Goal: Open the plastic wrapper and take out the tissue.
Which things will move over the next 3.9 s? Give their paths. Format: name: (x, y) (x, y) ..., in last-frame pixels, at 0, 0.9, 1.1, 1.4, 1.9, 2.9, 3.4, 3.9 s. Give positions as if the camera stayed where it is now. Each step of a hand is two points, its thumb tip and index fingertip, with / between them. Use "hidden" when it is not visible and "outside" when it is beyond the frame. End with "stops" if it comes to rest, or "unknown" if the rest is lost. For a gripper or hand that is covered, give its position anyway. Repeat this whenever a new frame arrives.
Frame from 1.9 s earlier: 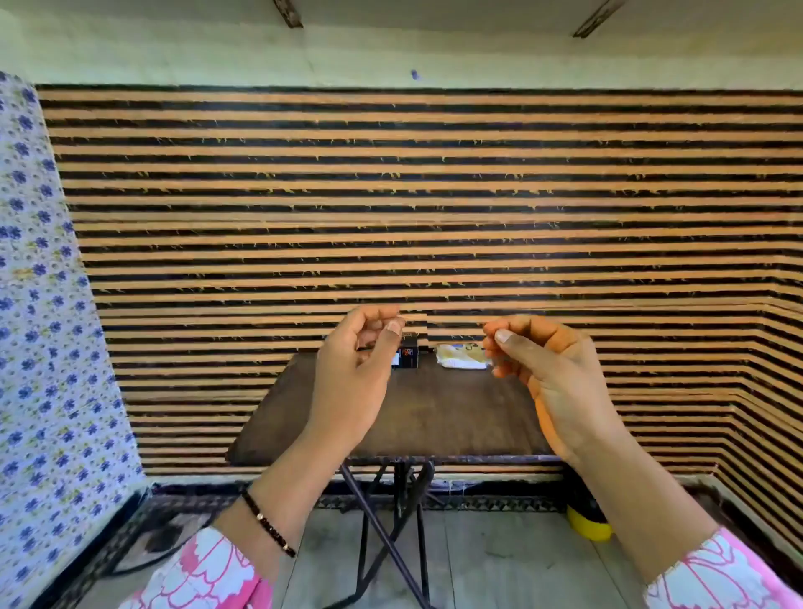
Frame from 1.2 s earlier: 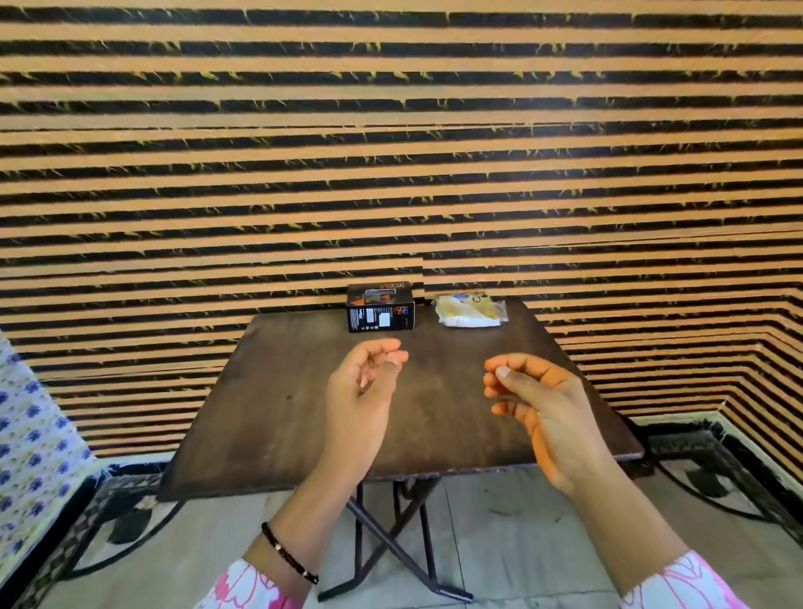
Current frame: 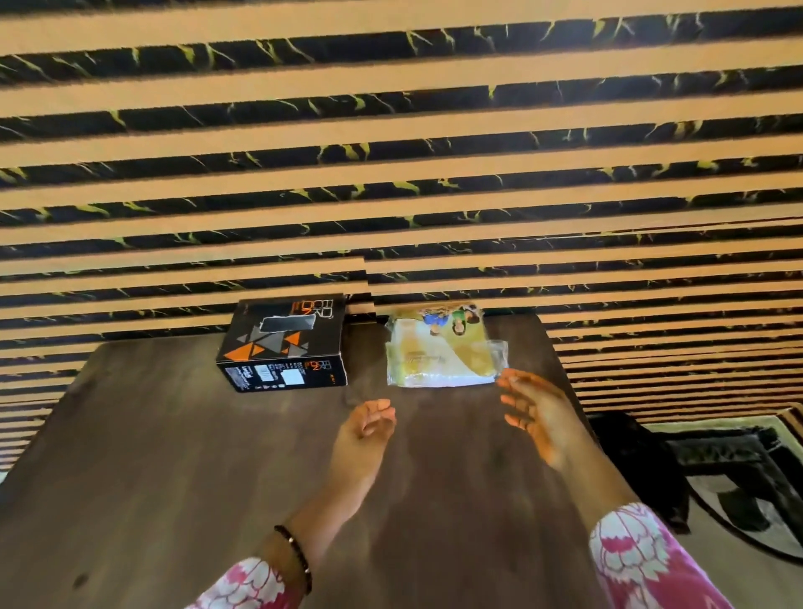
clear and yellow plastic wrapper: (442, 348) (424, 409) (398, 455) (370, 515) (371, 499) (367, 513) (349, 481) (353, 526)
stack of white tissues with orange border: (442, 360) (421, 422) (392, 471) (356, 537) (357, 530) (355, 548) (340, 515) (334, 517)
left hand: (389, 416)/(393, 401) (377, 471)/(367, 445) (332, 524)/(330, 491) (284, 598)/(284, 557) (359, 547)/(354, 480) (357, 570)/(354, 496) (335, 548)/(337, 462) outside/(327, 588)
right hand: (505, 381)/(499, 374) (480, 458)/(484, 432) (456, 519)/(460, 485) (464, 570)/(458, 542) (385, 524)/(399, 508) (384, 539)/(369, 554) (361, 557)/(357, 556) outside

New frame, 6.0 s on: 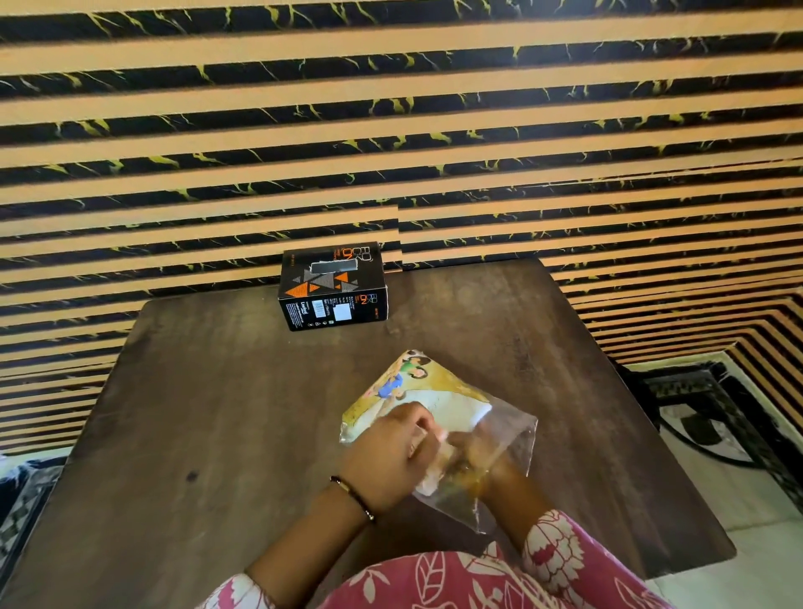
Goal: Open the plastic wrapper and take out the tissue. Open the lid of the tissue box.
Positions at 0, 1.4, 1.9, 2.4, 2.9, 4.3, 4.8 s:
clear and yellow plastic wrapper: (439, 427) (397, 450) (386, 440) (399, 443) (384, 452) (201, 505) (158, 503)
stack of white tissues with orange border: (439, 404) (519, 425) (579, 405) (566, 410) (573, 410) stops
left hand: (439, 427)/(435, 428) (380, 493)/(385, 422) (407, 483)/(364, 443) (450, 482)/(448, 446) (395, 514)/(373, 486) (216, 431)/(218, 411) (311, 306)/(280, 295)
right hand: (434, 435)/(442, 423) (549, 448)/(540, 420) (596, 436)/(599, 422) (567, 465)/(556, 462) (411, 525)/(423, 451) (284, 412)/(303, 380) (375, 284)/(389, 279)

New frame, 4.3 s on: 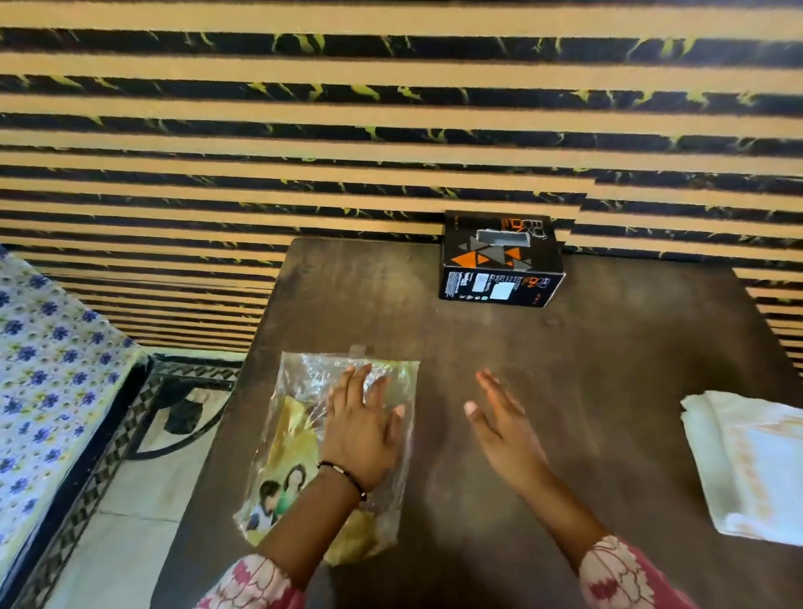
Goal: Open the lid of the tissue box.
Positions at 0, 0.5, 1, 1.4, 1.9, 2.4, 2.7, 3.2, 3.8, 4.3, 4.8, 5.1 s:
clear and yellow plastic wrapper: (320, 446) (286, 437) stops
black and orange tissue box: (501, 259) (501, 254) (516, 300) (546, 373) (562, 445) (558, 455) (556, 452) (563, 456) (553, 452) (558, 454) stops
left hand: (400, 406)/(385, 378) (479, 282)/(441, 263) (497, 344)/(453, 319) (508, 396)/(464, 359) (565, 478)/(496, 432) (637, 463)/(585, 394) (636, 461)/(589, 392) (639, 461)/(589, 393) (637, 460)/(587, 391) (635, 460)/(587, 393) (665, 519)/(598, 404) (667, 524)/(599, 405)
right hand: (464, 401)/(477, 367) (555, 271)/(564, 266) (584, 332)/(581, 310) (634, 411)/(629, 386) (629, 488)/(629, 435) (628, 423)/(628, 375) (625, 424)/(612, 374) (634, 403)/(629, 385) (669, 461)/(652, 439) (645, 486)/(641, 496) (637, 525)/(615, 526) (622, 459)/(607, 448)

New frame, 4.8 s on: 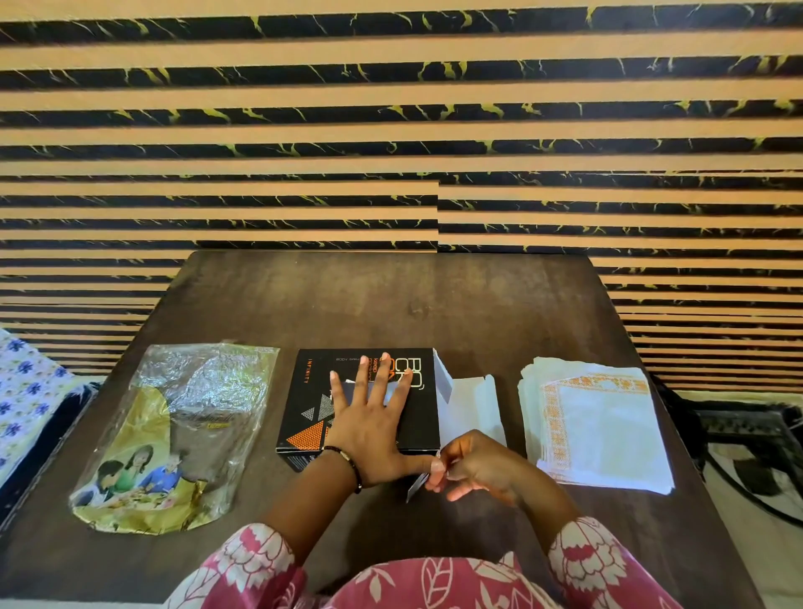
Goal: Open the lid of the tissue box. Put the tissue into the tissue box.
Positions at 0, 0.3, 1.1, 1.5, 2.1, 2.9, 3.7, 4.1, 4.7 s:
stack of white tissues with orange border: (595, 423) (595, 423) (595, 423) (595, 423) (595, 417) (595, 397) (436, 354) (445, 368) (456, 386)
black and orange tissue box: (359, 408) (359, 408) (361, 404) (361, 403) (355, 387) (349, 392) (313, 379) stops
left hand: (442, 455)/(409, 364) (443, 458)/(410, 365) (442, 455)/(410, 364) (444, 455)/(410, 364) (424, 438)/(401, 350) (433, 436)/(403, 352) (396, 335)/(452, 344) unknown
right hand: (447, 474)/(430, 477) (444, 417)/(430, 408) (428, 394)/(422, 399) (409, 406)/(398, 416) (523, 476)/(556, 407) (581, 394)/(603, 373) (396, 414)/(391, 349) (487, 386)/(500, 403) (503, 388)/(485, 379)

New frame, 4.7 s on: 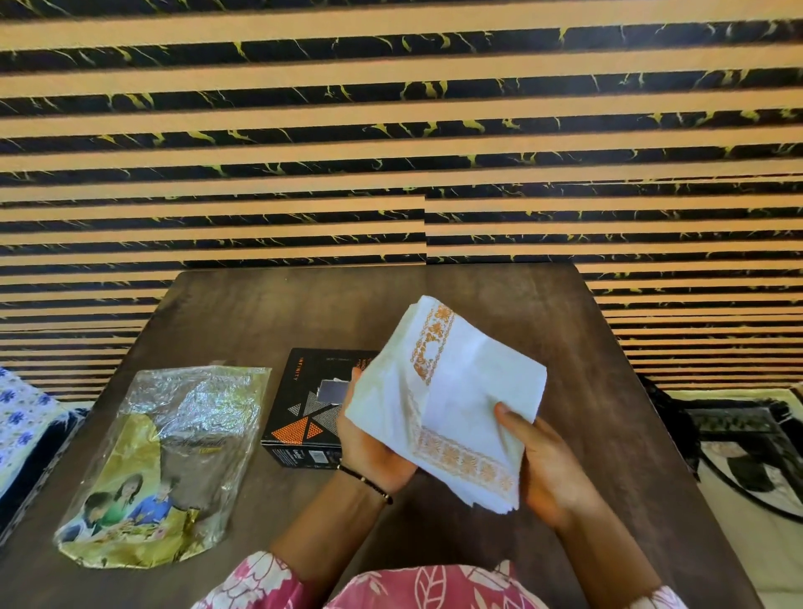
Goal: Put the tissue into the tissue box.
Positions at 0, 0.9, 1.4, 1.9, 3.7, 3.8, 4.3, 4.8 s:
stack of white tissues with orange border: (449, 399) (507, 402) (509, 404) (492, 424) (489, 421) (485, 411) (479, 431) (481, 426)
black and orange tissue box: (316, 407) (316, 407) (316, 407) (316, 407) (353, 408) (353, 408) (352, 417) (350, 422)
left hand: (359, 368)/(410, 364) (447, 426)/(453, 369) (376, 337)/(425, 354) (437, 363)/(469, 378) (429, 444)/(405, 376) (428, 447)/(407, 377) (427, 450)/(421, 384) (430, 410)/(426, 435)
right hand: (496, 401)/(477, 392) (552, 410)/(512, 384) (545, 407)/(515, 372) (535, 386)/(512, 382) (532, 408)/(516, 397) (530, 393)/(508, 396) (507, 443)/(502, 404) (505, 422)/(500, 394)

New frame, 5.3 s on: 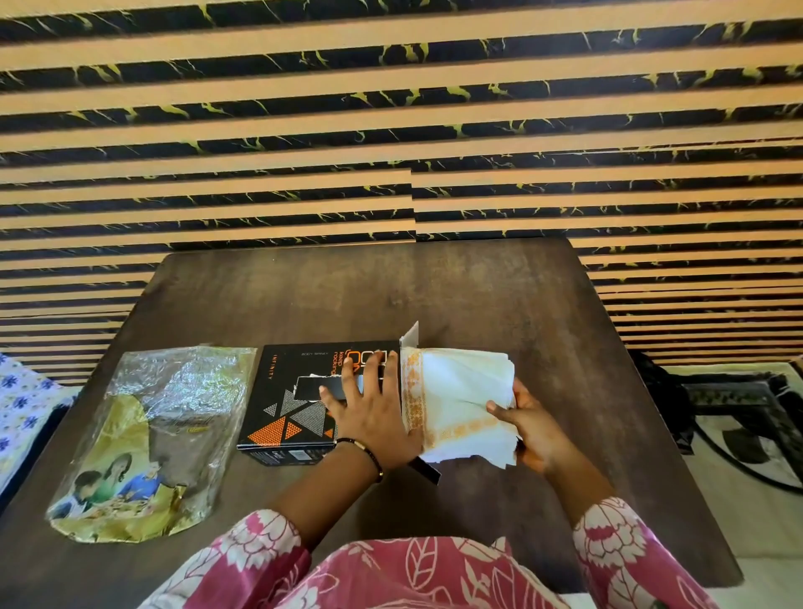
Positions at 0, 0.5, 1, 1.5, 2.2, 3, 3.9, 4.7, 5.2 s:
stack of white tissues with orange border: (459, 404) (458, 420) (458, 407) (455, 413) (450, 410) (435, 400) (406, 394) (331, 391) (331, 391)
right hand: (481, 407)/(483, 372) (482, 403)/(468, 393) (475, 417)/(471, 385) (482, 358)/(476, 390) (463, 370)/(484, 381) (460, 393)/(469, 389) (432, 412)/(429, 404) (435, 385)/(448, 353) (427, 401)/(442, 347)

